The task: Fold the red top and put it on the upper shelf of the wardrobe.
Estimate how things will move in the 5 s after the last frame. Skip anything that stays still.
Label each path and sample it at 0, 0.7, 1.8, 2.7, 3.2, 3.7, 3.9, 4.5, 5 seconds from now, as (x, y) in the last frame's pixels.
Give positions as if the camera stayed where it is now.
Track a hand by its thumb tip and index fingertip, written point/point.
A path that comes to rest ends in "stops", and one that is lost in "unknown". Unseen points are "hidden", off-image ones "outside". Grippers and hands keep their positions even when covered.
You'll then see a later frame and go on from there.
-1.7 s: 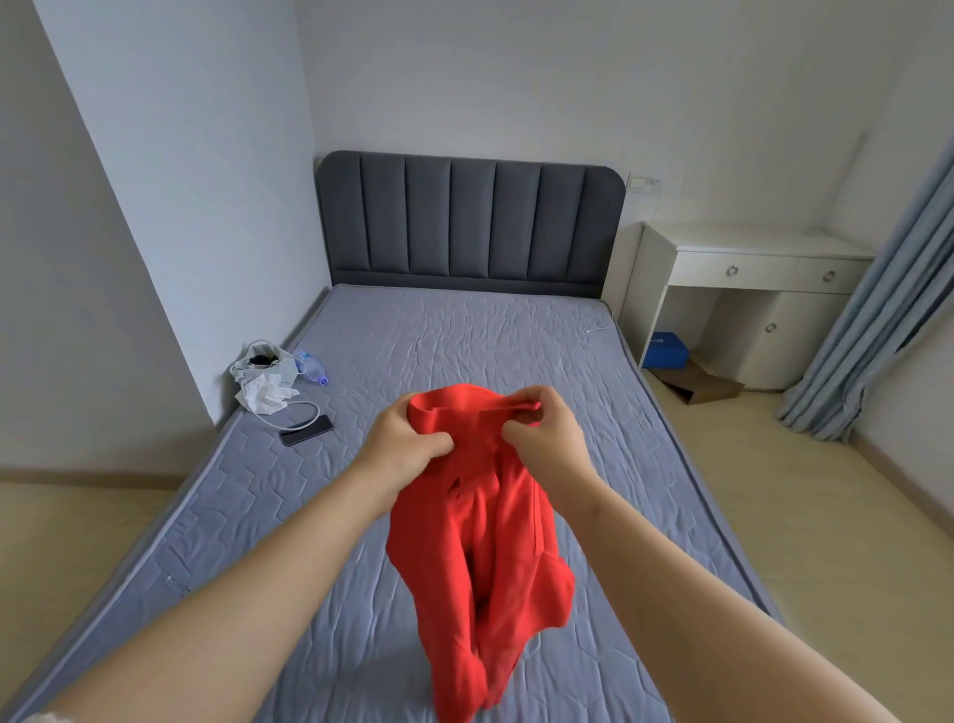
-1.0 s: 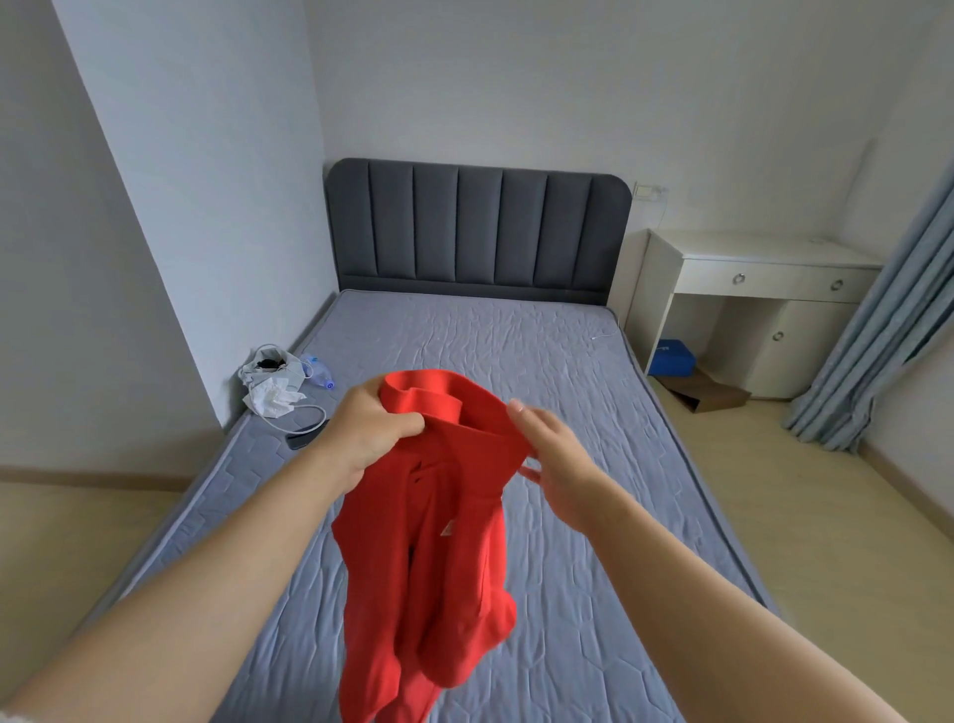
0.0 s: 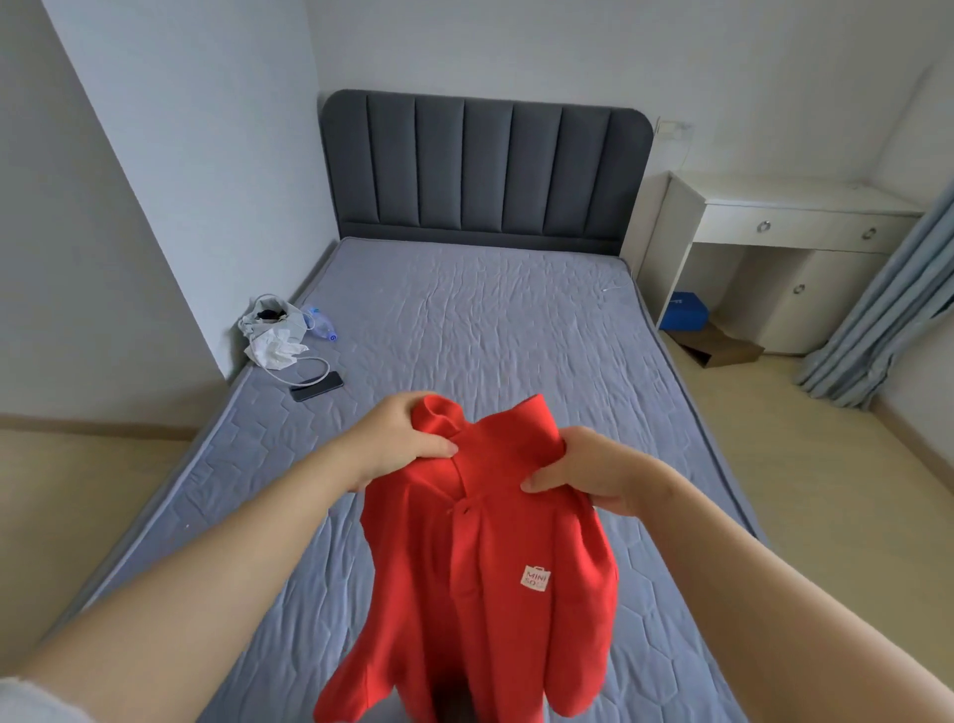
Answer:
red polo shirt: (484, 559) (494, 468) (488, 558) (505, 566) (497, 601) (491, 603) (493, 592) (484, 584) (484, 585)
left hand: (456, 450)/(462, 424) (482, 373)/(472, 344) (441, 685)/(440, 641) (388, 703)/(398, 695) outside (437, 627)/(430, 626) (444, 557)/(432, 575) (362, 500)/(358, 491) (384, 506)/(384, 522)
right hand: (521, 491)/(510, 470) (531, 396)/(547, 379) (515, 717)/(517, 652) (621, 711)/(609, 702) outside (516, 657)/(513, 637) (492, 626)/(493, 603) (473, 642)/(491, 609) (472, 647)/(490, 609)

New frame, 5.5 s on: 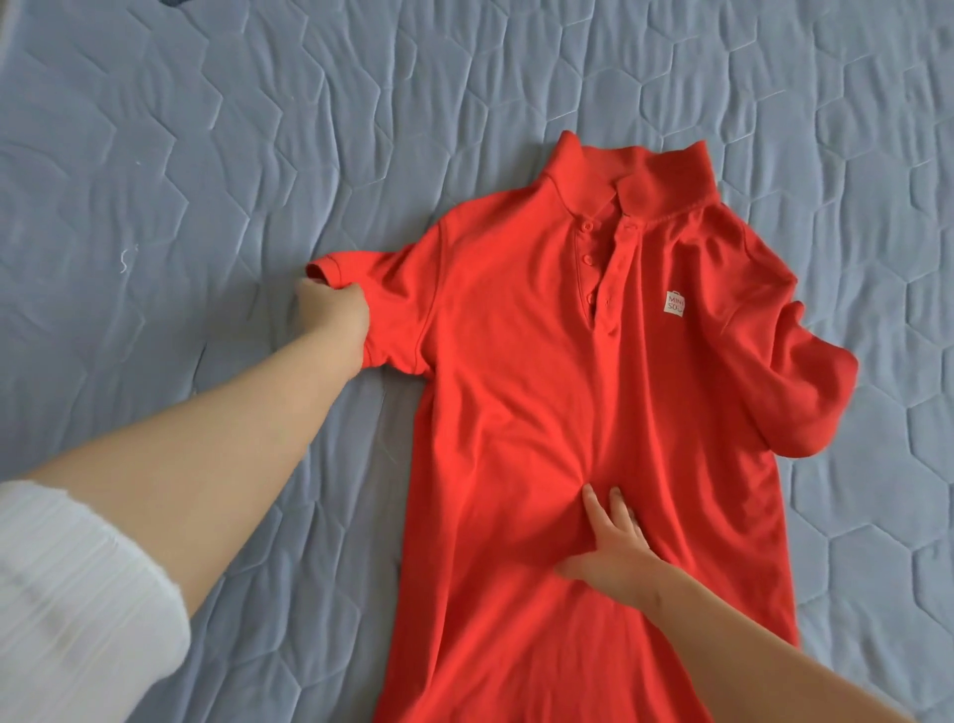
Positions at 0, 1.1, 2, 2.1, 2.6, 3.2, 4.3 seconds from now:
red polo shirt: (589, 447) (647, 475) (653, 477) (656, 481) (642, 486) (664, 517) (516, 457)
left hand: (351, 283)/(332, 281) (671, 467)/(645, 366) (670, 471)/(648, 369) (667, 472)/(647, 367) (667, 382)/(663, 317) (813, 443)/(777, 384) (455, 320)/(450, 256)
right hand: (549, 563)/(583, 476) (843, 345)/(843, 341) (910, 365)/outside (892, 339)/outside (769, 469)/(799, 434) (760, 562)/(771, 544) (484, 658)/(495, 545)

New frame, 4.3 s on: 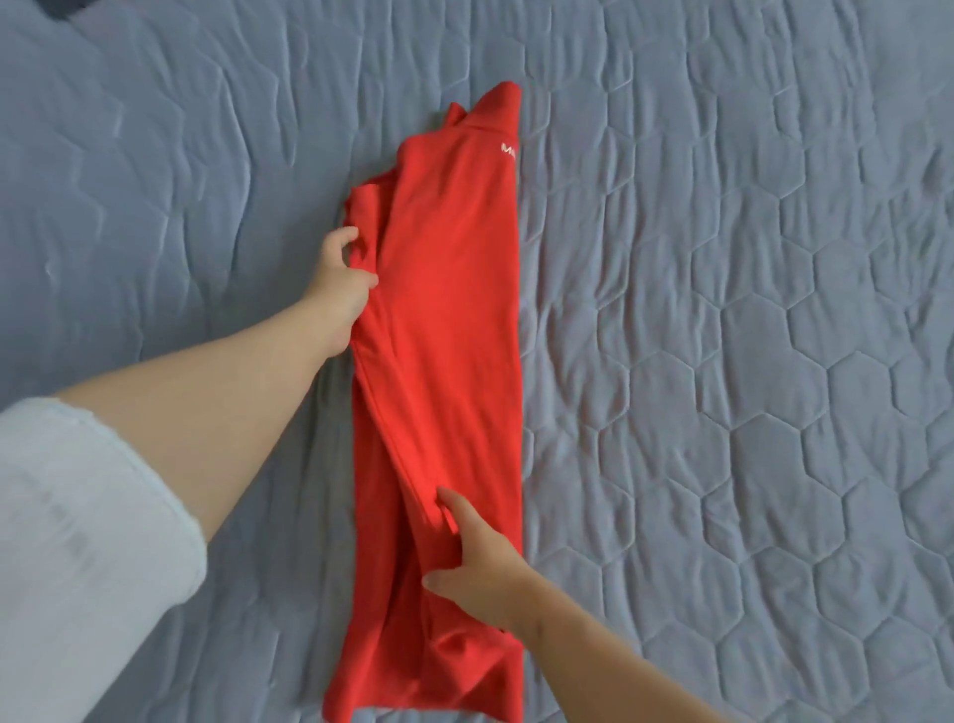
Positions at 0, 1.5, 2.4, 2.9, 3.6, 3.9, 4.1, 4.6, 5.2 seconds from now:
red polo shirt: (444, 402) (433, 407) (436, 418) (445, 407) (443, 409) (442, 415) (444, 409) (433, 474) outside
left hand: (367, 284)/(356, 227) (371, 627)/(375, 626) (359, 647)/(355, 665) (386, 678)/(385, 658) (366, 677)/(365, 668) (380, 627)/(376, 626) (374, 672)/(364, 662) outside outside
right hand: (425, 572)/(431, 480) (465, 714)/(494, 619) (495, 680)/(487, 595) outside/(561, 692) (554, 704)/(543, 720) (518, 632)/(545, 651) (521, 651)/(531, 661) outside outside

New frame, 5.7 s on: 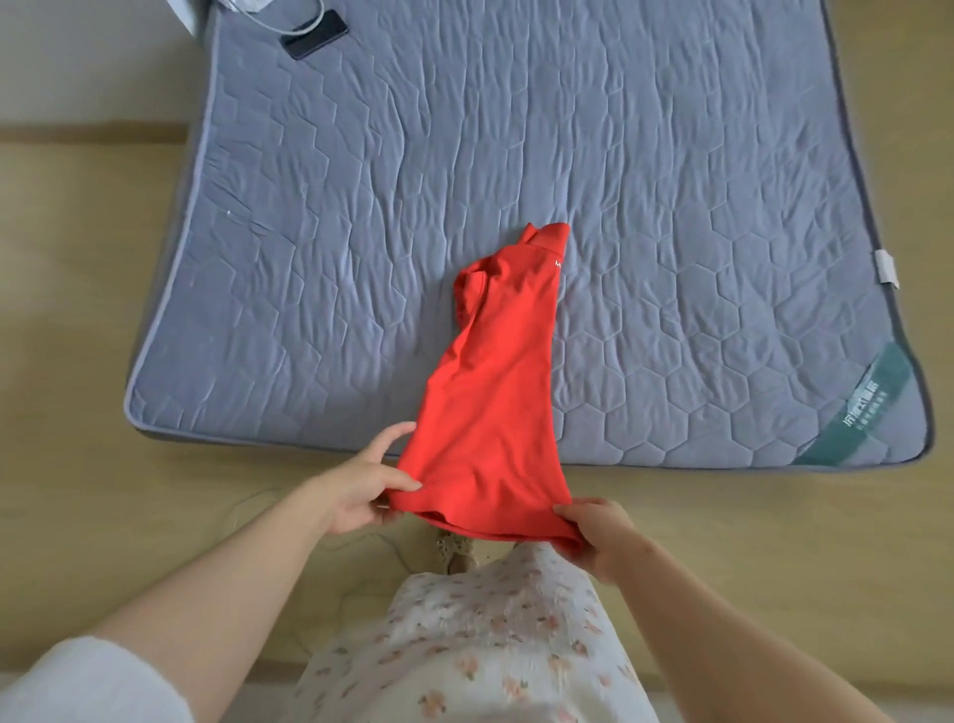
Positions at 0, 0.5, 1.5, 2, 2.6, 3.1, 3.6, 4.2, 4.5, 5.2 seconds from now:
red polo shirt: (492, 395) (522, 280) (509, 291) (513, 270) (501, 275) (500, 317) (501, 326) (497, 333) (499, 333) (421, 253)
left hand: (417, 490)/(429, 435) (465, 242)/(465, 244) (480, 315)/(454, 311) (492, 257)/(488, 261) (465, 277)/(461, 290) (452, 312)/(451, 316) (489, 330)/(484, 307) (484, 333)/(476, 310) (483, 338)/(466, 306) (384, 248)/(351, 220)
right hand: (549, 511)/(558, 497) (593, 278)/(601, 269) (549, 325)/(548, 326) (542, 244)/(543, 256) (534, 269)/(537, 278) (538, 301)/(541, 311) (508, 316)/(513, 295) (506, 324)/(515, 299) (516, 329)/(532, 308) (457, 207)/(489, 228)

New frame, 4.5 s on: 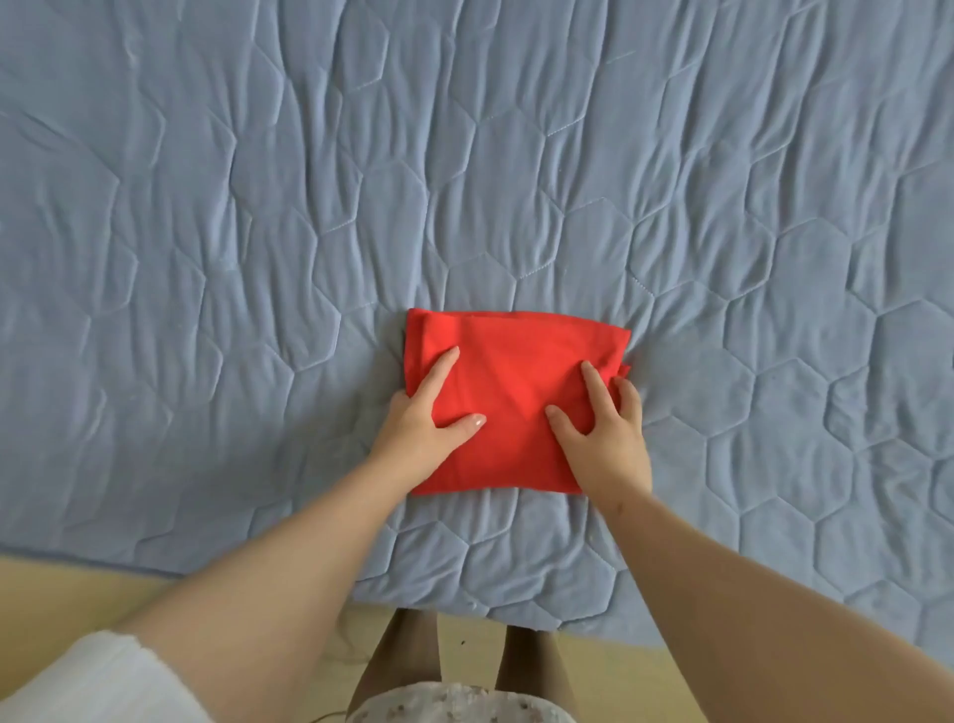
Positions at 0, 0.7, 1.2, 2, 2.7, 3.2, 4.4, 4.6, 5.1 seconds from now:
red polo shirt: (514, 402) (283, 382) hidden hidden hidden hidden hidden hidden hidden
left hand: (483, 411)/(455, 340) (8, 418)/outside unknown
right hand: (549, 402)/(584, 355) (383, 237)/(532, 274) unknown

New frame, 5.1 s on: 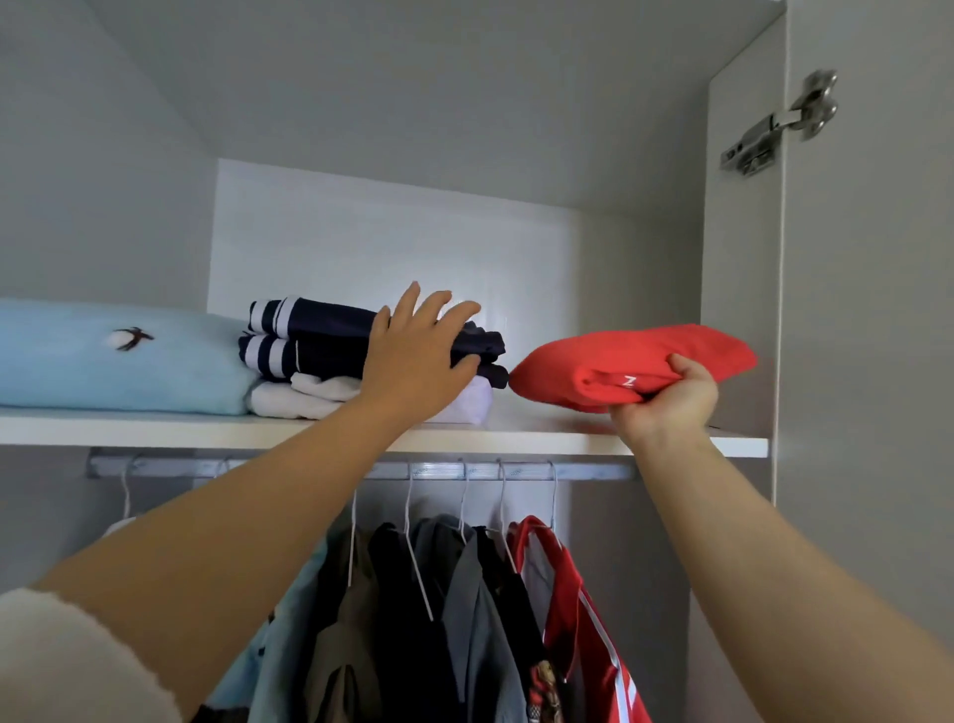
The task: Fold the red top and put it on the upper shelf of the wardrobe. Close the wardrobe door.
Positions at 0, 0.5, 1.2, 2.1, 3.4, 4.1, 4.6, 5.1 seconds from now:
red polo shirt: (626, 367) (550, 395) (536, 399) (571, 410) stops
white wardrobe door: hidden hidden hidden hidden hidden outside (35, 489) (107, 443)
left hand: (469, 347)/(469, 297) (472, 369)/(463, 316) (471, 371)/(460, 326) (368, 425)/(358, 374) unknown
right hand: (657, 347)/(653, 332) (600, 350)/(668, 304) (525, 380)/(520, 398) (463, 410)/(441, 421) unknown

